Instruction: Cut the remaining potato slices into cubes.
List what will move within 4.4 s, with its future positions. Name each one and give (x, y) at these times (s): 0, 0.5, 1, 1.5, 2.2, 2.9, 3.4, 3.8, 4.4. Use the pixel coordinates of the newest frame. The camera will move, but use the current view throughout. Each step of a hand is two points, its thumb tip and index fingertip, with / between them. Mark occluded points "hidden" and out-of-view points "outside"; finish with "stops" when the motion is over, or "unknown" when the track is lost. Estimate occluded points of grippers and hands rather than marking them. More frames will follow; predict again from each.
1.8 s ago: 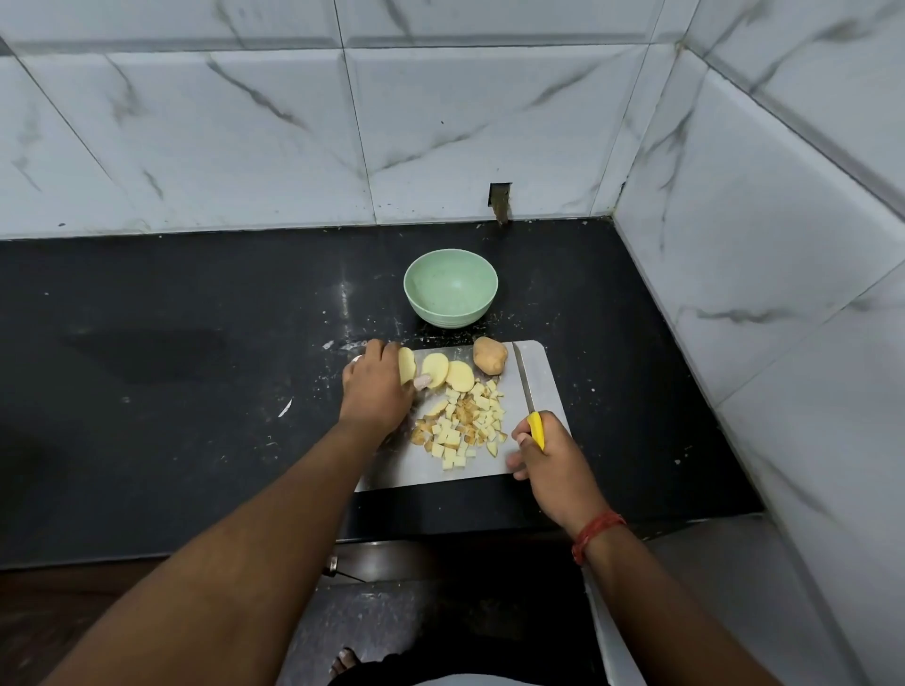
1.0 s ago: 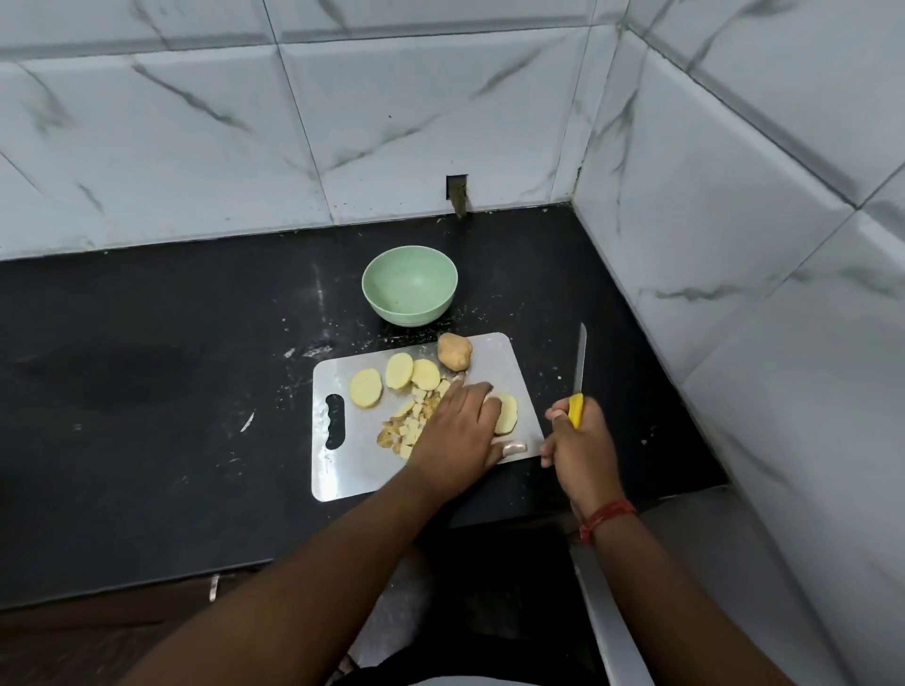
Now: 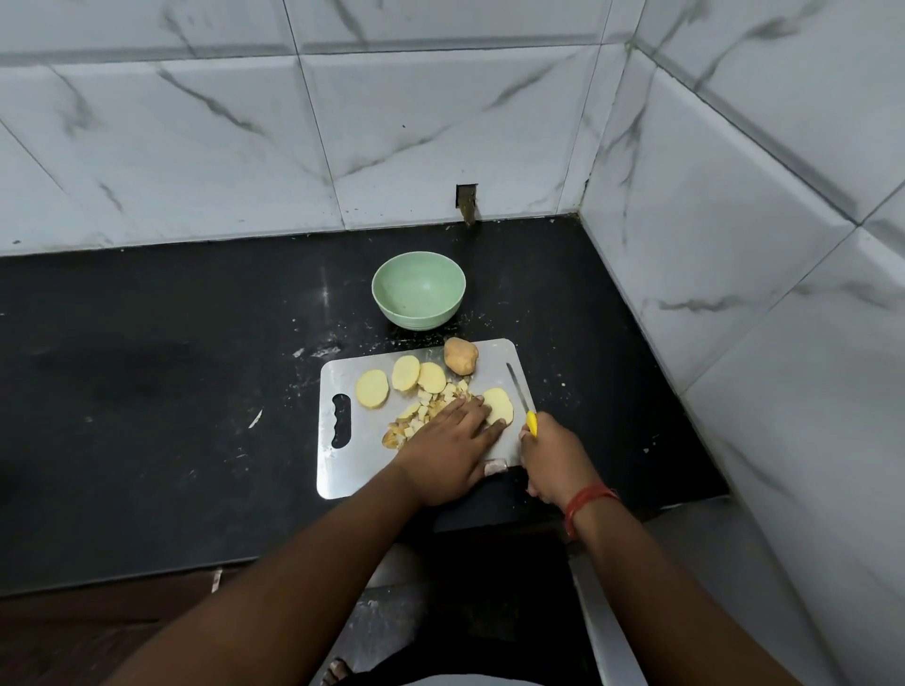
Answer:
yellow-handled knife: (527, 407) (511, 418) (534, 466) (505, 419) (523, 453) (501, 426) (506, 438) (519, 461) (551, 405)
left hand: (493, 457)/(497, 415) (485, 448)/(492, 412) (486, 450)/(493, 414) (483, 452)/(487, 416) (483, 449)/(492, 412) (481, 448)/(487, 411) (474, 443)/(484, 417) (476, 441)/(483, 416) (483, 438)/(476, 414)
right hand: (528, 427)/(525, 434) (514, 448)/(516, 445) (535, 492)/(541, 496) (520, 458)/(520, 460) (524, 481)/(529, 485) (508, 453)/(510, 450) (513, 464)/(514, 468) (521, 506)/(524, 517) (547, 426)/(550, 437)

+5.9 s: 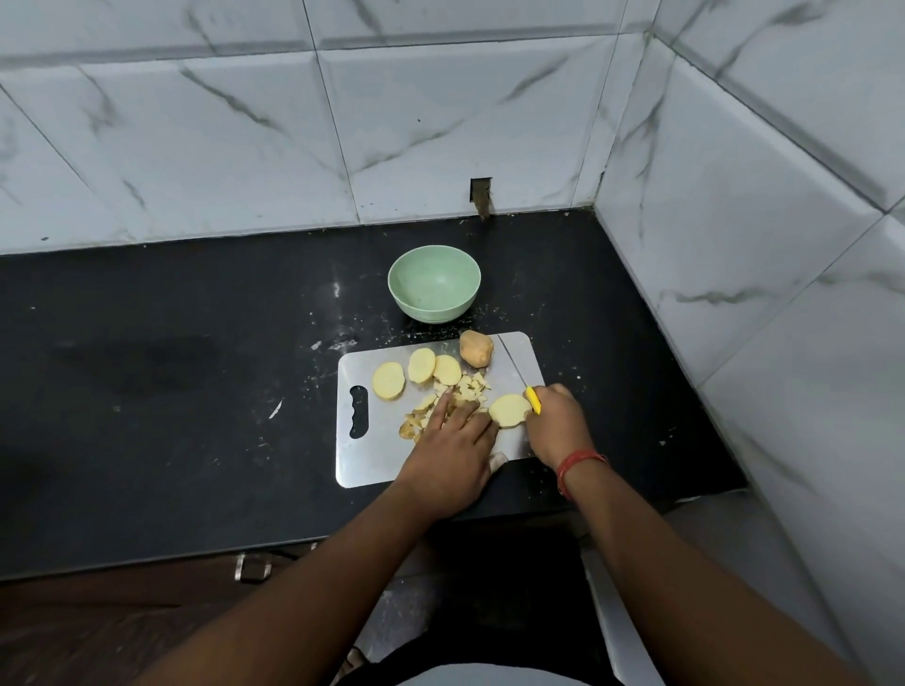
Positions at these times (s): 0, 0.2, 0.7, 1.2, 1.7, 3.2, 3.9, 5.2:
yellow-handled knife: (526, 386) (540, 380) (534, 415) (536, 436) (543, 442) (523, 429) (545, 474) (538, 478)
left hand: (499, 456)/(487, 426) (501, 452)/(491, 420) (506, 454)/(507, 413) (514, 457)/(511, 408) (512, 460)/(507, 411) (496, 454)/(502, 422) stops
right hand: (541, 413)/(529, 406) (546, 403)/(539, 399) (539, 438)/(544, 431) (543, 470)/(546, 461) (550, 474)/(551, 468) (535, 463)/(532, 453) (554, 514)/(556, 511) (546, 515)/(547, 513)

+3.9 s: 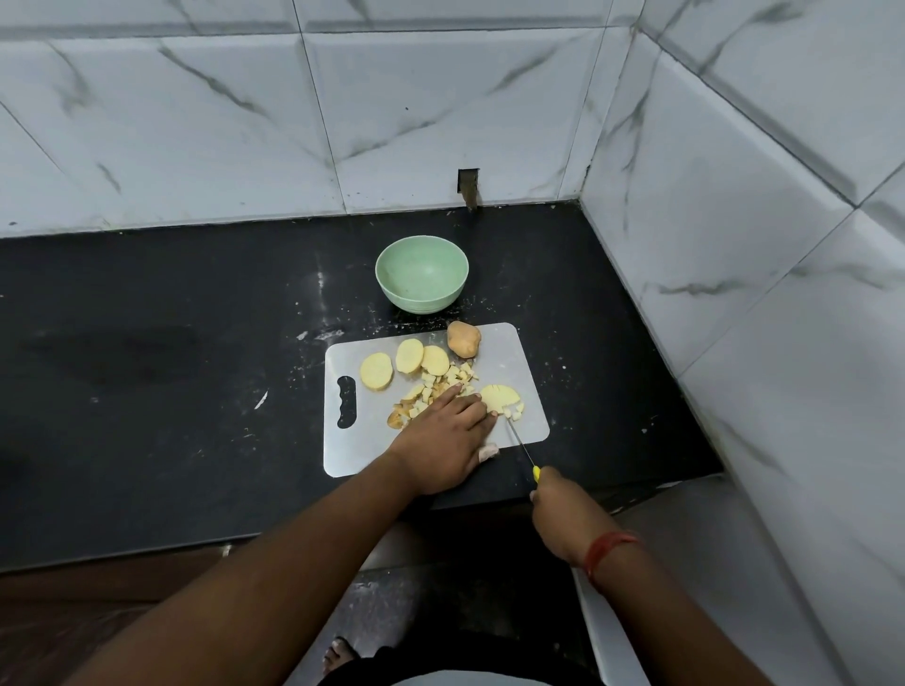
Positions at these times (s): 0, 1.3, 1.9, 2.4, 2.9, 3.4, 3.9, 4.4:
yellow-handled knife: (532, 461) (525, 465) (505, 416) (502, 418) (507, 438) (518, 449) (560, 411) (564, 406)
oval potato slice: (499, 399) (500, 400) (498, 398) (500, 399) (500, 399) (500, 400) (503, 399) (486, 378)
left hand: (489, 446)/(488, 414) (487, 445)/(486, 407) (477, 445)/(478, 409) (482, 441)/(478, 407) (485, 441)/(479, 405) (486, 442)/(479, 405) (509, 455)/(513, 419) (498, 434)/(500, 387)
right hand: (540, 500)/(542, 497) (533, 501)/(534, 499) (515, 447)/(516, 441) (511, 449)/(512, 441) (514, 467)/(515, 462) (523, 477)/(524, 484) (552, 433)/(555, 442) (553, 426)/(557, 436)

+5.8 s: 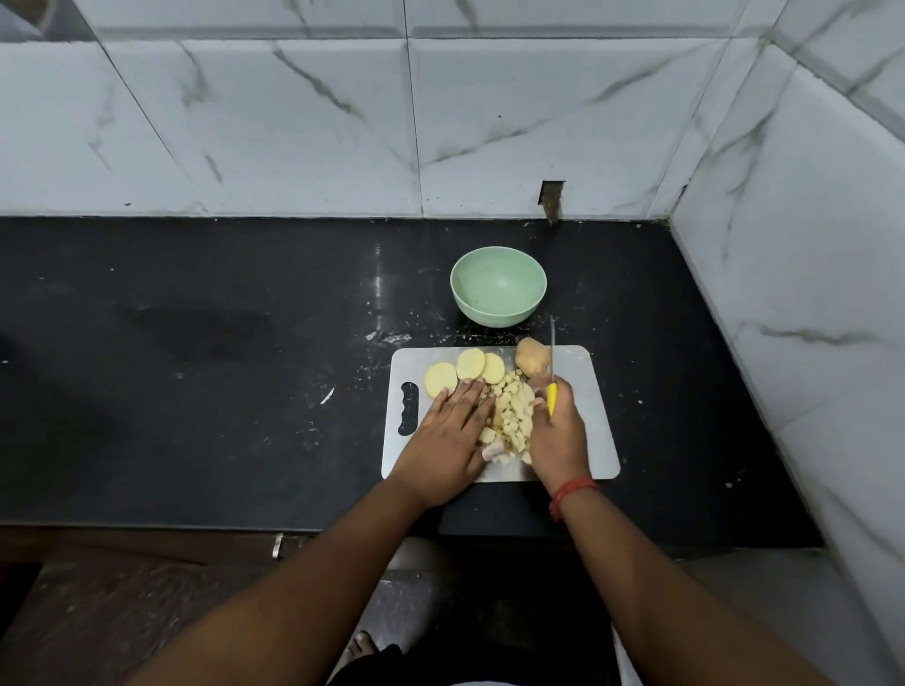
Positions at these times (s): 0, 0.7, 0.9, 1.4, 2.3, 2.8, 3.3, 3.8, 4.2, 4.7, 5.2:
yellow-handled knife: (552, 380) (554, 406) (573, 399) (580, 397) (637, 408) (590, 402) (592, 427) (583, 430) (600, 477) (588, 432) (582, 446)
thick oval potato slice: (471, 364) (473, 362) (467, 354) (463, 358) (575, 412) (566, 417) stops
left hand: (493, 442)/(488, 393) (486, 385)/(483, 360) (479, 377)/(471, 346) (481, 376)/(467, 364) (589, 435)/(578, 410) (555, 472)/(541, 434) (562, 467)/(565, 418) (556, 454)/(566, 419) stops
right hand: (541, 399)/(538, 377) (545, 430)/(535, 424) (559, 420)/(550, 416) (560, 413)/(552, 410) (604, 422)/(603, 414) (590, 431)/(576, 413) (597, 448)/(601, 441) (593, 467)/(592, 454) (606, 518)/(604, 516) (593, 456)/(591, 458) (585, 476)/(584, 473)

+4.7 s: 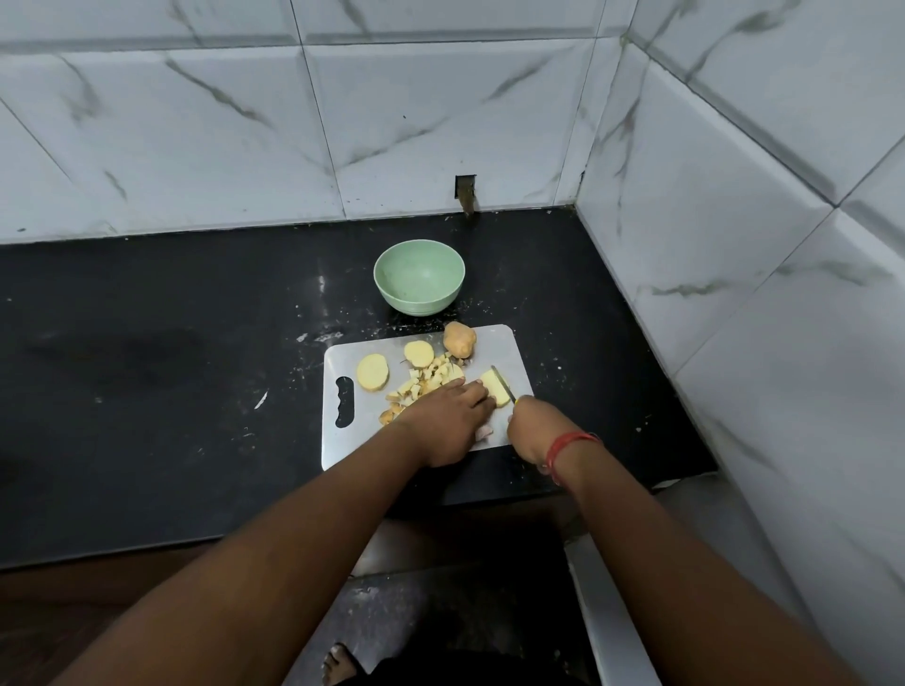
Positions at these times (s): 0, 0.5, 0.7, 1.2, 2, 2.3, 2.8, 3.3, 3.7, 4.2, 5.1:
yellow-handled knife: (512, 399) (510, 413) (519, 436) (522, 421) (508, 420) (518, 440) (511, 409) (499, 401) (498, 404) (500, 416) (516, 441)
right hand: (518, 419)/(518, 422) (513, 439)/(514, 438) (526, 464)/(527, 462) (524, 444)/(528, 446) (513, 445)/(511, 446) (524, 468)/(526, 466) (520, 431)/(521, 431) (508, 428)/(508, 425) (497, 438)/(499, 431) (504, 473)/(508, 465) (523, 469)/(524, 470)

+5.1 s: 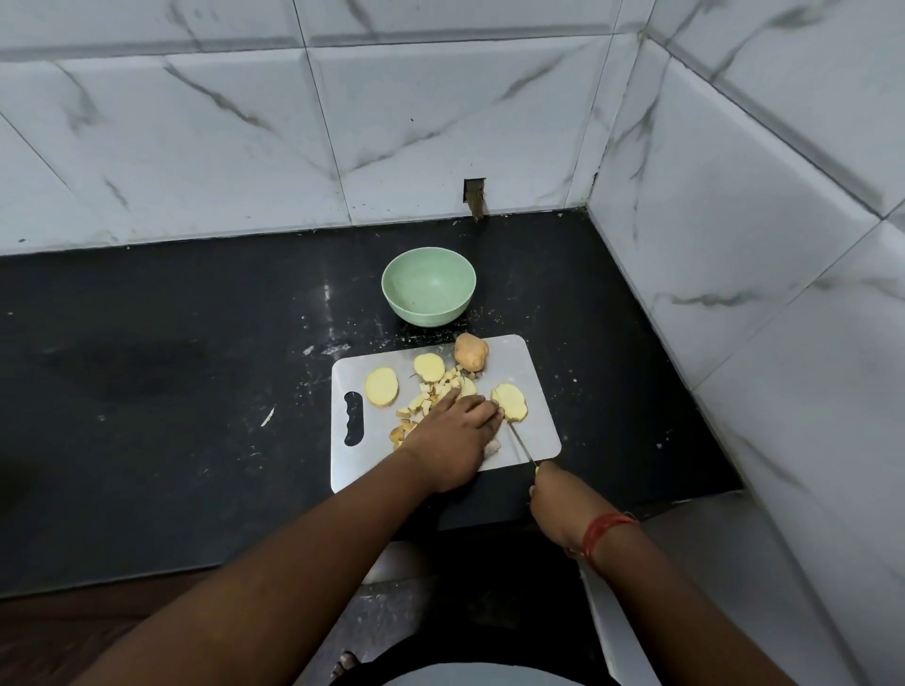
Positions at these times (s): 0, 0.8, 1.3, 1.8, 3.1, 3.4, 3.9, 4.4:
yellow-handled knife: (532, 458) (547, 449) (531, 447) (526, 444) (535, 460) (524, 451) (539, 472) (566, 443)
left hand: (496, 438)/(502, 403) (508, 435)/(509, 397) (501, 445)/(498, 410) (501, 444)/(500, 407) (498, 447)/(493, 410) (496, 447)/(493, 411) (497, 447)/(491, 412) (515, 450)/(498, 420)
right hand: (540, 488)/(540, 488) (550, 474)/(551, 475) (536, 474)/(538, 471) (534, 472)/(540, 464) (542, 488)/(542, 488) (531, 480)/(533, 475) (540, 491)/(546, 501) (558, 460)/(564, 473)

